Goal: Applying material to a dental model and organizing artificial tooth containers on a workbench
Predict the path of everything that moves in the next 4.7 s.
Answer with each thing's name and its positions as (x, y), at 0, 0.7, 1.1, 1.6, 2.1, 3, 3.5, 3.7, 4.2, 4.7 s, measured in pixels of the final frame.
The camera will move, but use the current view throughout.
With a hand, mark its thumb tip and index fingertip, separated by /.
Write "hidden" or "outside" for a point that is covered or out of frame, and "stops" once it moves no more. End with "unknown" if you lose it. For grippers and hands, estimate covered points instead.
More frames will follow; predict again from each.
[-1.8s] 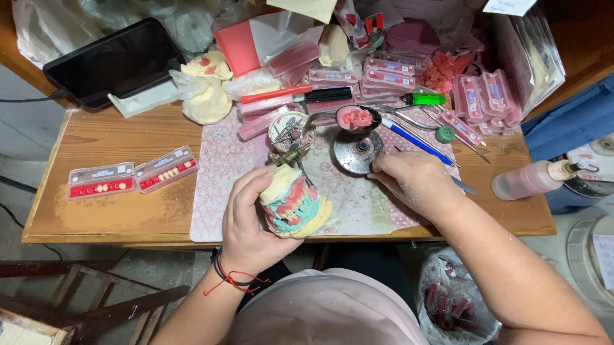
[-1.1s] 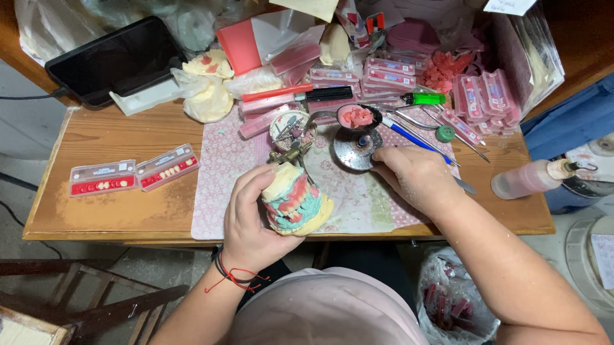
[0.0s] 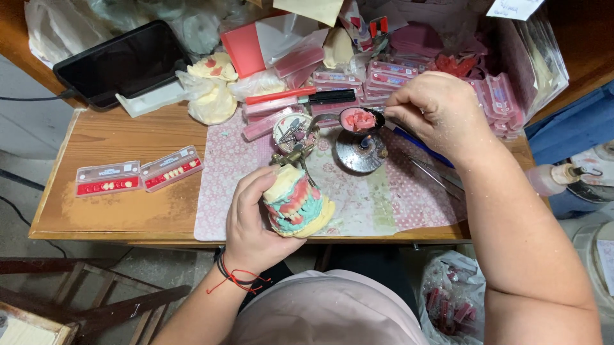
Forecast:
dental model on brass articulator: (296, 196) (295, 197) (296, 197) (294, 196) (290, 197) (292, 197) (292, 196) (285, 198) (284, 196) (239, 196)
left hand: (305, 221)/(272, 177) (306, 224)/(274, 176) (305, 223)/(274, 177) (305, 223)/(270, 176) (301, 222)/(263, 177) (306, 223)/(266, 178) (309, 229)/(268, 178) (307, 228)/(262, 175) (307, 226)/(257, 174) (270, 221)/(213, 173)
right hand: (381, 107)/(389, 107) (390, 102)/(394, 95) (392, 170)/(383, 122) (384, 171)/(394, 153) (348, 187)/(335, 165) (422, 200)/(414, 186) (354, 260)/(360, 202) (359, 243)/(384, 189) (527, 264)/(531, 289) (370, 233)/(381, 232)

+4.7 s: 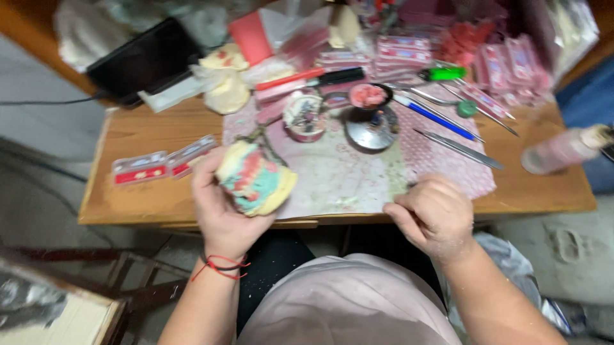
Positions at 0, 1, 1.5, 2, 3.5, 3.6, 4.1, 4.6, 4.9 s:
dental model on brass articulator: (255, 174) (298, 188) (322, 192) (305, 178) (307, 175) (311, 174) (311, 171) (311, 173) (316, 170)
metal wax spatula: (446, 147) (446, 147) (446, 147) (446, 147) (468, 133) (435, 126) (418, 126) (418, 131) (416, 126)
left hand: (285, 197)/(230, 154) (300, 216)/(287, 157) (324, 219)/(320, 156) (322, 216)/(291, 144) (269, 168)/(302, 156) (274, 167)/(304, 157) (277, 163)/(294, 145) (277, 162)/(295, 144) (284, 159)/(302, 139)
right hand: (385, 207)/(396, 206) (346, 198)/(350, 149) (339, 230)/(336, 150) (336, 223)/(343, 156) (458, 129)/(449, 120) (441, 124)/(429, 121) (434, 124)/(419, 123) (425, 132)/(416, 128) (426, 125)/(415, 124)

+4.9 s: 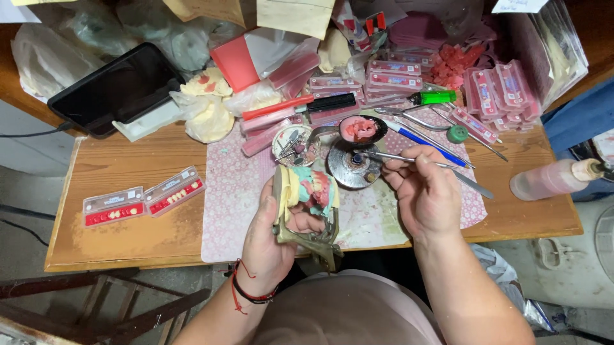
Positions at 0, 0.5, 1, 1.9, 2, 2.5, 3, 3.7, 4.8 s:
dental model on brass articulator: (306, 208) (306, 209) (308, 210) (308, 217) (309, 217) (310, 217) (310, 218) stops
metal wax spatula: (410, 160) (407, 172) (420, 145) (389, 195) (387, 198) (383, 195) (415, 146) (385, 198) (389, 206)
left hand: (272, 200)/(291, 172) (272, 202)/(290, 173) (273, 202)/(291, 175) (267, 207)/(288, 174) (267, 209)/(288, 175) (269, 210)/(289, 174) (274, 212)/(291, 174) (274, 215)/(294, 176) (271, 210)/(290, 176)
right hand: (419, 157)/(408, 154) (425, 170)/(413, 168) (434, 139)/(422, 140) (416, 192)/(396, 192) (411, 195)/(392, 195) (405, 198)/(389, 193) (432, 140)/(414, 140) (409, 196)/(389, 194) (409, 215)/(390, 208)

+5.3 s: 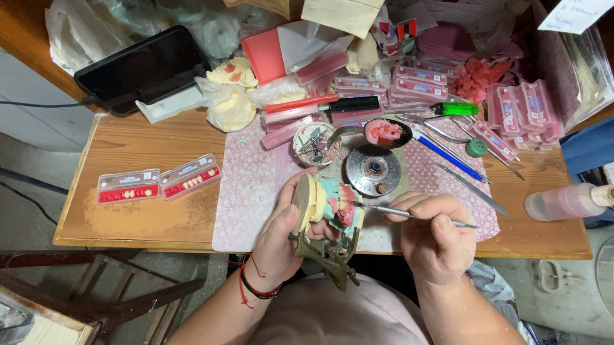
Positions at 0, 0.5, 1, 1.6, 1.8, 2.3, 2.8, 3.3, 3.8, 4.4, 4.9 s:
metal wax spatula: (414, 215) (438, 175) (437, 158) (404, 211) (405, 211) (405, 204) (411, 205) (413, 213) (427, 176) (438, 170) (439, 157)
right hand: (439, 223)/(415, 214) (474, 181)/(449, 182) (457, 156)/(439, 154) (432, 212)/(410, 209) (431, 214)/(410, 211) (436, 207)/(409, 203) (439, 207)/(415, 205) (441, 211)/(416, 212) (447, 169)/(428, 172) (459, 166)/(437, 167) (461, 151)/(439, 151)

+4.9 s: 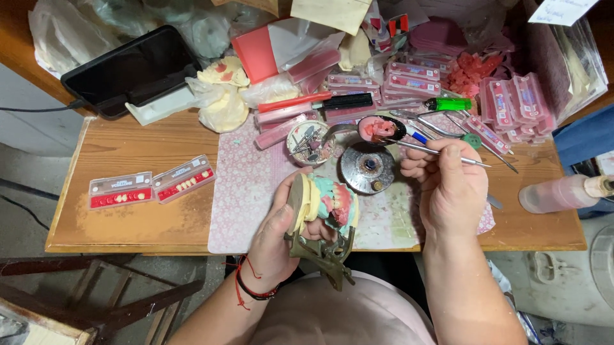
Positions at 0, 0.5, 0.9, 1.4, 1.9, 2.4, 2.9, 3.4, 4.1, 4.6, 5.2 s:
metal wax spatula: (432, 151) (401, 202) (398, 206) (393, 201) (394, 200) (395, 203) (390, 195) (396, 200) (398, 201) (403, 225) (413, 223)
right hand: (454, 145)/(432, 146) (432, 197)/(407, 197) (428, 203)/(403, 203) (425, 199)/(401, 199) (427, 197)/(402, 197) (428, 197)/(403, 198) (423, 194)/(396, 192) (431, 198)/(403, 196) (431, 200)/(405, 199) (429, 229)/(400, 225) (438, 229)/(409, 224)

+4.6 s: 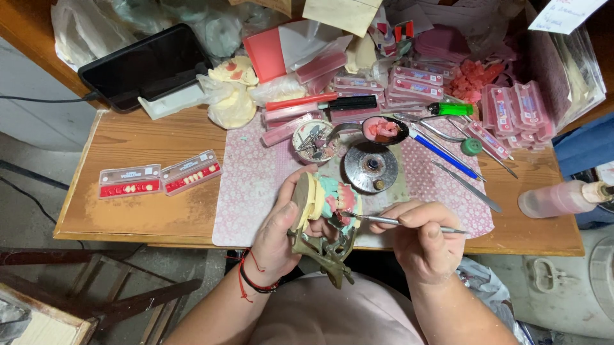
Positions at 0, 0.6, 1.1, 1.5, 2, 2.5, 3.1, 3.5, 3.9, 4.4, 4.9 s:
metal wax spatula: (406, 223) (415, 222) (440, 151) (437, 152) (416, 200) (411, 198) (412, 202) (411, 199) (414, 200) (410, 199) (409, 197)
left hand: (288, 207)/(309, 176) (288, 205)/(308, 172) (289, 201)/(308, 170) (298, 205)/(309, 167) (303, 208)/(310, 164) stops
right hand: (431, 228)/(403, 223) (440, 227)/(412, 223) (461, 149)/(440, 146) (454, 147)/(434, 145) (447, 198)/(421, 197) (435, 201)/(414, 195) (436, 207)/(412, 201) (436, 205)/(410, 199) (440, 204)/(413, 197) (438, 203)/(408, 195) (443, 202)/(408, 189)

